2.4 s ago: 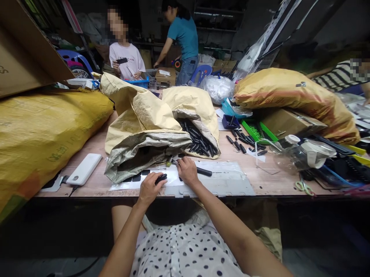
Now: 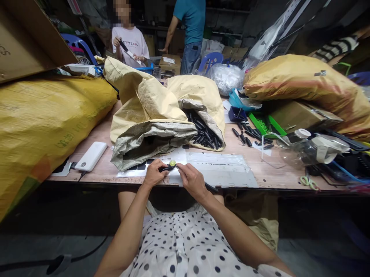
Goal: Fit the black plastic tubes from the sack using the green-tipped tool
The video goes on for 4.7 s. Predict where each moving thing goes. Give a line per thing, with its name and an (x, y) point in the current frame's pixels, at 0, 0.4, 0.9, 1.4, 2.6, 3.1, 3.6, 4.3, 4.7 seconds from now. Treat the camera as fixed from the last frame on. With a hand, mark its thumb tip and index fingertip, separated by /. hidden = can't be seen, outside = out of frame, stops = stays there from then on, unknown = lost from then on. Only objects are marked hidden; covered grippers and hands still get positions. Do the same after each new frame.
small green-tipped hammer with black handle: (194, 178) (199, 163) (198, 157) (195, 157) (197, 157) (197, 157) (195, 156) (194, 156) (194, 163)
black plastic tube: (165, 168) (168, 170) (166, 167) (174, 197) hidden hidden hidden hidden hidden
left hand: (166, 171)/(168, 168) (168, 172)/(169, 169) (168, 169)/(168, 168) (176, 201)/(178, 197) unknown
right hand: (180, 170)/(174, 164) (186, 155)/(181, 152) (185, 152)/(183, 151) (183, 152)/(182, 152) (184, 153)/(183, 153) (184, 153)/(183, 153) (183, 152)/(182, 153) (182, 151)/(181, 151) (181, 157)/(176, 150)

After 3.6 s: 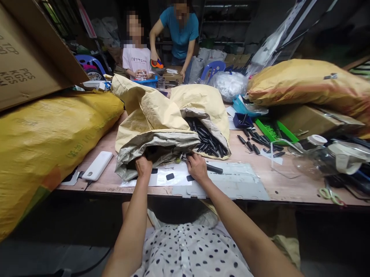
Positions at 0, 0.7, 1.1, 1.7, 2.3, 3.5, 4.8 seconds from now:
small green-tipped hammer with black handle: (200, 165) (199, 164) (199, 173) (194, 183) (197, 180) (199, 166) (198, 166)
black plastic tube: hidden (169, 170) (169, 170) (169, 171) (171, 170) (182, 211) hidden
left hand: (148, 161)/(147, 155) (170, 173)/(170, 168) (171, 173)/(171, 170) (172, 172)/(172, 169) (172, 172)/(174, 169) (183, 211)/(185, 208) unknown
right hand: (187, 160)/(186, 161) (186, 160)/(185, 159) (186, 166)/(180, 158) (180, 175)/(174, 166) (184, 172)/(177, 163) (186, 160)/(184, 158) (186, 160)/(185, 159)

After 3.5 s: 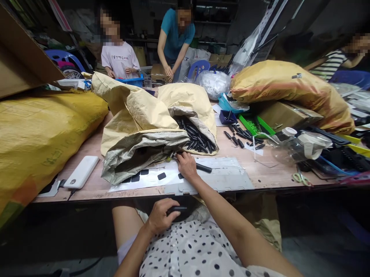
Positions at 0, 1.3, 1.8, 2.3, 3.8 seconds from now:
small green-tipped hammer with black handle: (190, 164) (190, 164) (189, 163) (189, 163) (188, 185)
right hand: (177, 159)/(175, 157) (177, 159)/(176, 158) (177, 159)/(176, 158) (177, 159)/(176, 158) (174, 178)/(167, 171)

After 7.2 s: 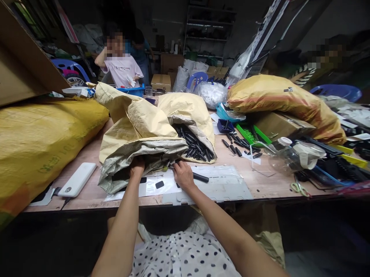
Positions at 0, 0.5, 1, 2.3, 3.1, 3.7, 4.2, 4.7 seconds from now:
black plastic tube: hidden (160, 180) (159, 178) (160, 179) (167, 210) hidden hidden hidden
left hand: (139, 156)/(139, 158) (159, 181)/(160, 179) (160, 181)/(159, 178) (159, 181)/(160, 178) (168, 210)/(167, 207) (171, 222)/(172, 222) (144, 158)/(140, 156) unknown

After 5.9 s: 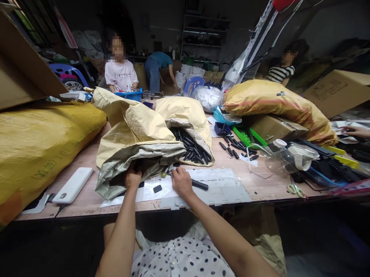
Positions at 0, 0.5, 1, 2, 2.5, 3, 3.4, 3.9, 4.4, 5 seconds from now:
small green-tipped hammer with black handle: (186, 180) (186, 180) (186, 179) (180, 195) (185, 186) (185, 175) stops
black plastic tube: hidden hidden (156, 182) (156, 185) (158, 182) (156, 181) (172, 219) hidden hidden hidden
left hand: (139, 167)/(133, 160) (138, 168)/(134, 162) (155, 185)/(157, 179) (157, 185)/(158, 183) (156, 186)/(157, 183) (154, 182)/(156, 181) (169, 219)/(172, 218) (161, 226)/(166, 223) (171, 223)/(173, 227) (147, 161)/(146, 158)
right hand: (173, 175)/(171, 173) (173, 174)/(171, 173) (173, 174)/(171, 172) (166, 186)/(159, 179) (171, 177)/(165, 171) (172, 172)/(170, 170) stops

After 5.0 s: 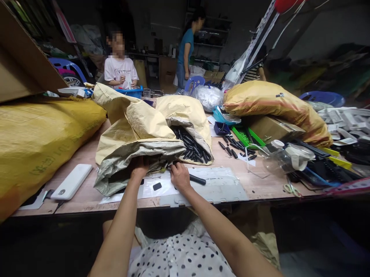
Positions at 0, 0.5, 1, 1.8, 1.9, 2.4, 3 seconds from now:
small green-tipped hammer with black handle: (184, 175) (184, 176) (184, 175) (181, 189) (180, 190) (182, 190) (182, 174)
left hand: (146, 160)/(145, 157) (140, 165)/(142, 156) (151, 180)/(154, 172) (158, 182)/(158, 180) stops
right hand: (172, 171)/(170, 169) (172, 171)/(170, 169) (172, 171)/(169, 169) (165, 181)/(160, 177) (165, 182)/(160, 179) (167, 181)/(162, 176) (170, 169)/(166, 166)

